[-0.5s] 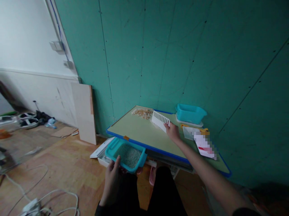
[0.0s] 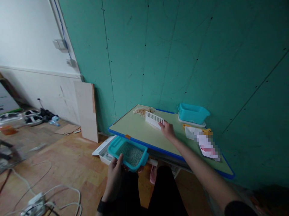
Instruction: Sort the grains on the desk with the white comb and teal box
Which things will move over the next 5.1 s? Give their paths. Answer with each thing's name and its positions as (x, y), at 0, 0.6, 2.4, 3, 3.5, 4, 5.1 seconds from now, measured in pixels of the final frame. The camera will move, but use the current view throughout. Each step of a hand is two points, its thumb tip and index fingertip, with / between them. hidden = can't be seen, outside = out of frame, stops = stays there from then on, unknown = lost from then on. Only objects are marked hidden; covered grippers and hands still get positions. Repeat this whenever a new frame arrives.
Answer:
white slotted plastic comb: (154, 120) (155, 120) hidden (154, 132) (149, 134) (146, 132) (164, 129)
teal box with rice grains: (128, 153) (128, 153) (138, 158) (137, 157) stops
left hand: (123, 153)/(122, 160) (123, 154)/(122, 160) (133, 155)/(132, 162) (131, 154)/(131, 161) (131, 154)/(130, 162) (130, 154)/(129, 163) (129, 153)/(129, 160)

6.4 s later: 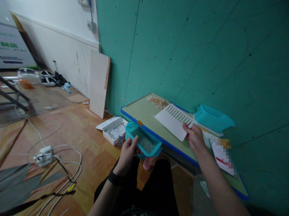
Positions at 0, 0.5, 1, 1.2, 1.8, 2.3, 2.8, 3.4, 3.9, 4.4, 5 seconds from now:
white slotted plastic comb: (174, 121) (169, 119) (164, 117) (161, 119) (157, 122) (172, 111) (163, 112) (155, 120) (155, 121) (174, 127) (197, 133)

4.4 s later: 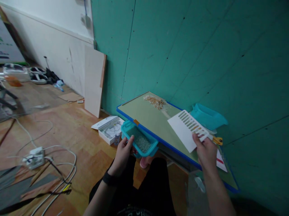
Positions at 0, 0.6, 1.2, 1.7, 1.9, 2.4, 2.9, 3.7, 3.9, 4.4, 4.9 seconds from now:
white slotted plastic comb: (170, 125) (192, 132) (177, 118) (169, 112) (165, 113) (170, 110) (176, 116) (164, 116) (166, 113) (167, 113) (159, 112)

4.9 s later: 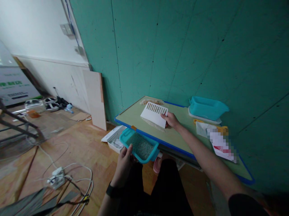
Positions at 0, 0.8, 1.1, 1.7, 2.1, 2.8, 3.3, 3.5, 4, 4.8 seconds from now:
white slotted plastic comb: (154, 114) (189, 135) (178, 132) (170, 129) (178, 130) (156, 126) (185, 130) (179, 128) (157, 123) (149, 125)
right hand: (159, 114)/(162, 118) (197, 136)/(198, 139) (184, 133)/(188, 139) (177, 131)/(181, 135) (184, 131)/(188, 137) (162, 126)/(167, 131) (191, 134)/(195, 139) (185, 130)/(190, 137) (162, 122)/(167, 127) (154, 124)/(160, 128)

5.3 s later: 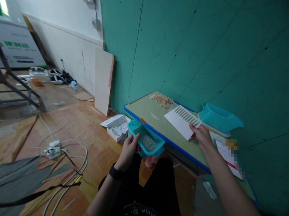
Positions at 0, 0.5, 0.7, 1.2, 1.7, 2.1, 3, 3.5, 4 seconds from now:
white slotted plastic comb: (183, 121) (170, 119) (170, 120) (161, 118) (161, 117) (162, 115) (159, 115) (157, 117) (165, 115)
right hand: (188, 124)/(190, 127) (175, 120)/(177, 124) (175, 121)/(178, 124) (166, 119)/(169, 122) (166, 118)/(170, 122) (166, 116)/(170, 120) (164, 116)/(168, 120) (162, 118)/(166, 123) (171, 117)/(173, 121)

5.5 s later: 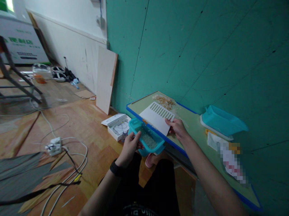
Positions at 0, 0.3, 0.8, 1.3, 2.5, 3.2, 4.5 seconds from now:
white slotted plastic comb: (158, 118) (157, 118) (158, 118) (208, 130) (188, 116) (173, 113) (169, 111)
left hand: (143, 131)/(140, 137) (142, 131)/(140, 137) (143, 131)/(140, 138) (142, 136)/(138, 142) (141, 137)/(137, 143) (142, 137)/(139, 142) (144, 138)/(139, 143)
right hand: (163, 119)/(166, 123) (164, 120)/(167, 123) (164, 119)/(167, 123) (212, 134)/(210, 138) (193, 119)/(193, 119) (178, 116)/(180, 117) (174, 113)/(175, 116)

